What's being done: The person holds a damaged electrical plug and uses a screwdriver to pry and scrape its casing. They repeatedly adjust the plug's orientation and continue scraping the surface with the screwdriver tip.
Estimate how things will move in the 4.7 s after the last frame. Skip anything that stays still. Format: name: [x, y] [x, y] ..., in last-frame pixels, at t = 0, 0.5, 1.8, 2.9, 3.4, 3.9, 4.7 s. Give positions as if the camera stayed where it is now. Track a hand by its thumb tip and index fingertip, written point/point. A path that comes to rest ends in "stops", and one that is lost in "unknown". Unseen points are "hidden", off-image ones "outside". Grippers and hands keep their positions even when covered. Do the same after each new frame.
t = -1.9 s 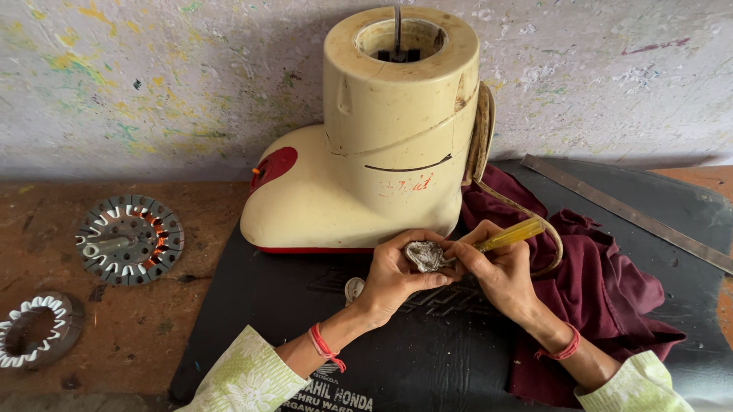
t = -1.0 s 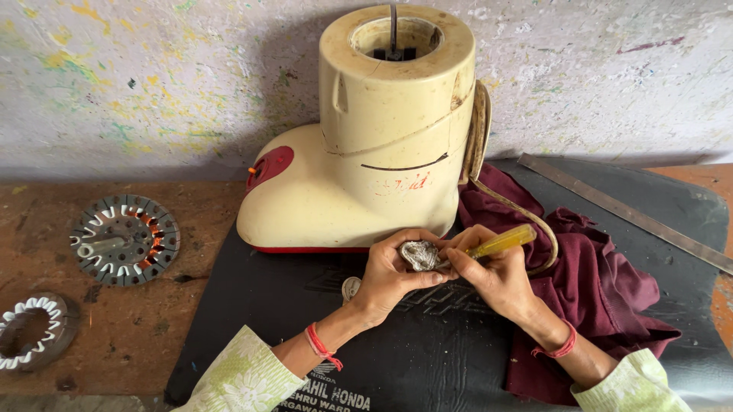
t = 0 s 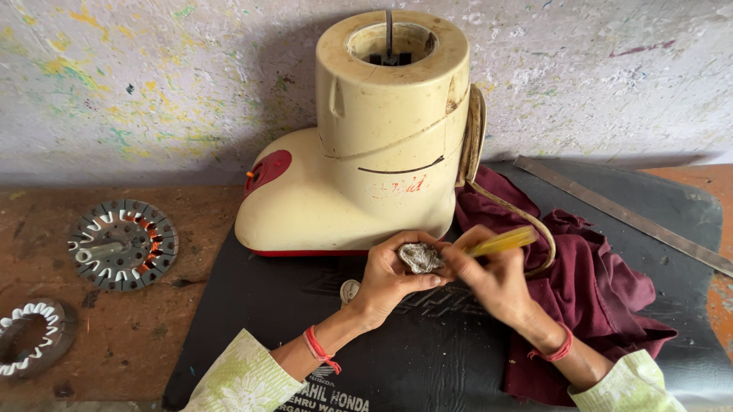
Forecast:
damaged electrical plug with cord: [420, 257] [424, 240] [430, 88] [432, 101] [437, 99] [443, 103] [473, 120]
yellow-handled screwdriver: [490, 245] [503, 225] [572, 63] [588, 65] [596, 97] [614, 92] [588, 108]
left hand: [439, 278]/[442, 248] [444, 260]/[444, 229] [457, 119]/[456, 67] [452, 139]/[457, 83] [459, 134]/[454, 73] [479, 139]/[461, 70] [496, 157]/[491, 74]
right hand: [453, 250]/[454, 250] [460, 230]/[462, 231] [491, 72]/[495, 76] [509, 71]/[511, 78] [508, 92]/[514, 92] [520, 89]/[525, 91] [539, 90]/[549, 81]

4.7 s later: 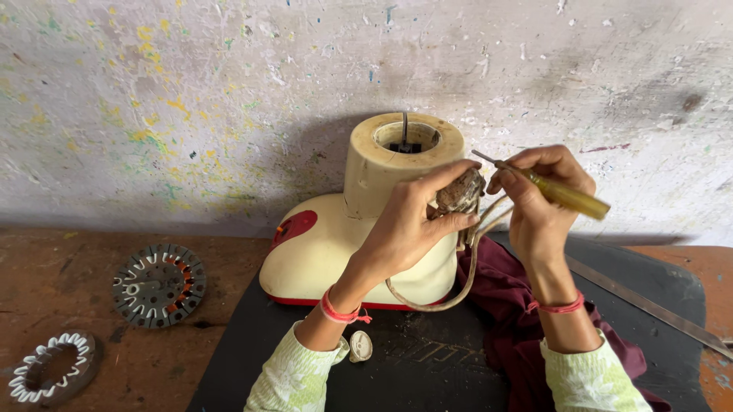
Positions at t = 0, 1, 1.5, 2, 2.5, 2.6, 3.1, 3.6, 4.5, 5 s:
damaged electrical plug with cord: [460, 191] [430, 173] [434, 174] [431, 174] [434, 177] [432, 173] [428, 180] [427, 197] [423, 199] [419, 196]
yellow-handled screwdriver: [545, 188] [507, 214] [505, 220] [501, 223] [509, 210] [516, 210] [523, 201] [521, 186] [519, 193] [521, 193]
left hand: [478, 219]/[472, 161] [435, 196]/[434, 149] [439, 195]/[440, 148] [441, 194]/[442, 146] [442, 198]/[444, 150] [443, 193]/[442, 145] [447, 199]/[438, 144] [440, 213]/[440, 180] [438, 216]/[436, 185] [435, 213]/[437, 179]
right hand: [510, 173]/[516, 168] [476, 183]/[479, 196] [470, 185]/[478, 199] [467, 190]/[478, 198] [483, 174]/[488, 185] [490, 177]/[492, 183] [475, 183]/[481, 177] [477, 200]/[477, 188] [467, 206]/[468, 195] [471, 197]/[476, 193]

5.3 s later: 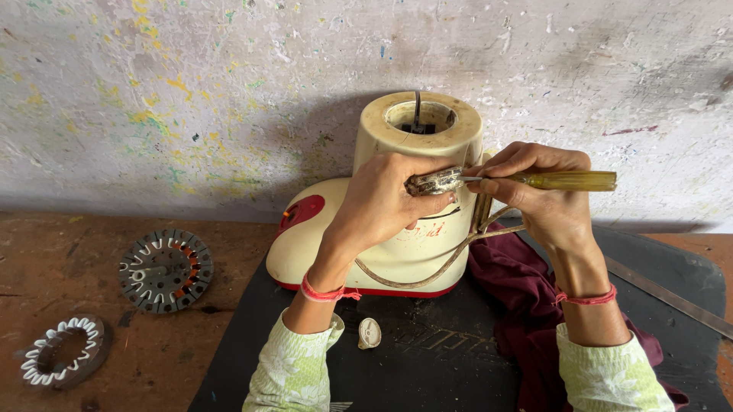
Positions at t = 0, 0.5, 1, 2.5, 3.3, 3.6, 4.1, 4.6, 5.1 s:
yellow-handled screwdriver: [544, 180] [537, 186] [532, 186] [532, 191] [533, 194] [527, 201] [536, 198] [528, 199] [524, 196]
right hand: [486, 185]/[492, 179] [480, 192]/[482, 178] [477, 194]/[480, 180] [473, 192]/[480, 184] [471, 190]/[480, 182] [465, 200]/[471, 191] [472, 194]/[481, 191] [465, 203]/[472, 193] [462, 194]/[469, 186]

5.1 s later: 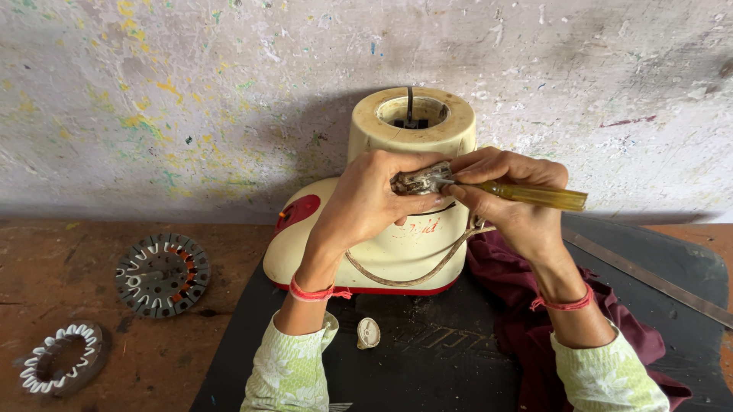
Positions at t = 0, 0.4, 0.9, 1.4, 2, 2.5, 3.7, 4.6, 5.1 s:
damaged electrical plug with cord: [423, 180] [422, 179] [421, 186] [419, 185] [418, 181] [418, 179] [420, 176] [424, 163] [427, 164]
yellow-handled screwdriver: [519, 192] [528, 175] [530, 182] [520, 187] [516, 202] [516, 205] [519, 204] [543, 180] [509, 218]
left hand: [444, 203]/[447, 155] [439, 204]/[441, 158] [437, 209]/[442, 164] [436, 204]/[439, 162] [434, 204]/[436, 160] [434, 200]/[438, 155] [441, 199]/[444, 150] [443, 187]/[441, 133] [446, 184]/[451, 143]
right hand: [456, 191]/[463, 183] [478, 174]/[483, 172] [476, 184]/[484, 178] [466, 187]/[472, 181] [457, 196]/[463, 191] [453, 191]/[464, 189] [459, 182]/[471, 187] [485, 165]/[492, 158] [462, 175]/[475, 178]

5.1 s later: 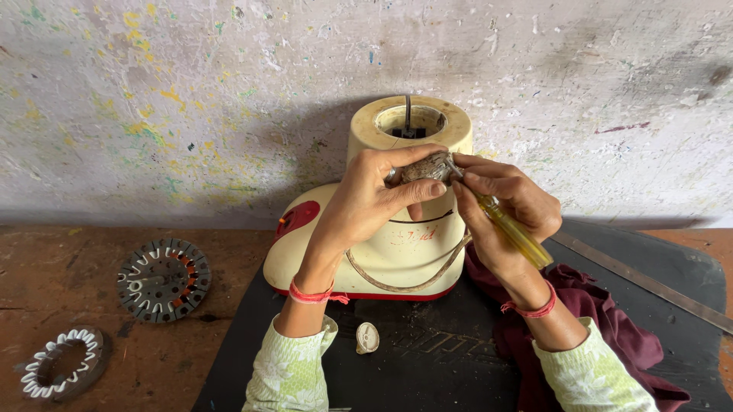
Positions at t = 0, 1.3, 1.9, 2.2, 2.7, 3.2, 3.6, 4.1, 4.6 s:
left hand: [442, 189]/[447, 149] [432, 193]/[439, 150] stops

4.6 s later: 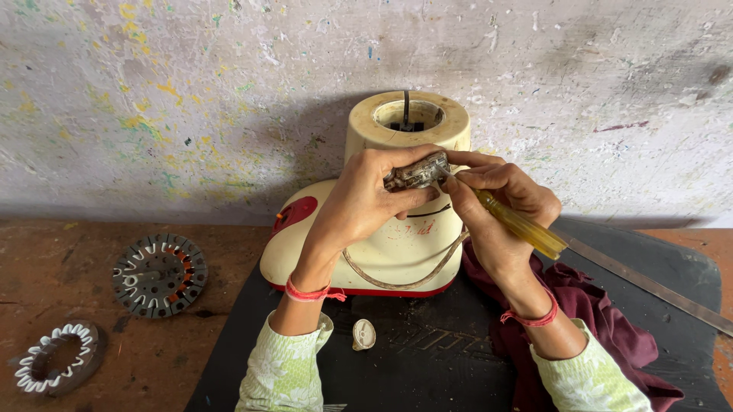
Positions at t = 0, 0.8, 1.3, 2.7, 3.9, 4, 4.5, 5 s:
damaged electrical plug with cord: [419, 172] [426, 154] [440, 171] [402, 172] [417, 182] [425, 185] [439, 194] [448, 194]
yellow-handled screwdriver: [508, 217] [569, 176] [500, 209] [531, 203] [515, 213] [515, 203] stops
left hand: [430, 196]/[441, 150] [438, 170]/[439, 160] [432, 149]/[436, 166] [403, 130]/[409, 143] [415, 139]/[429, 137] [427, 148]/[433, 143] [431, 161]/[453, 144] [414, 166]/[447, 115]
right hand: [457, 182]/[465, 189] [507, 149]/[522, 145] [452, 182]/[459, 172] [491, 170]/[494, 180] [462, 182]/[472, 180] [462, 173]/[470, 168] [447, 194]/[463, 168] [447, 200]/[469, 172]

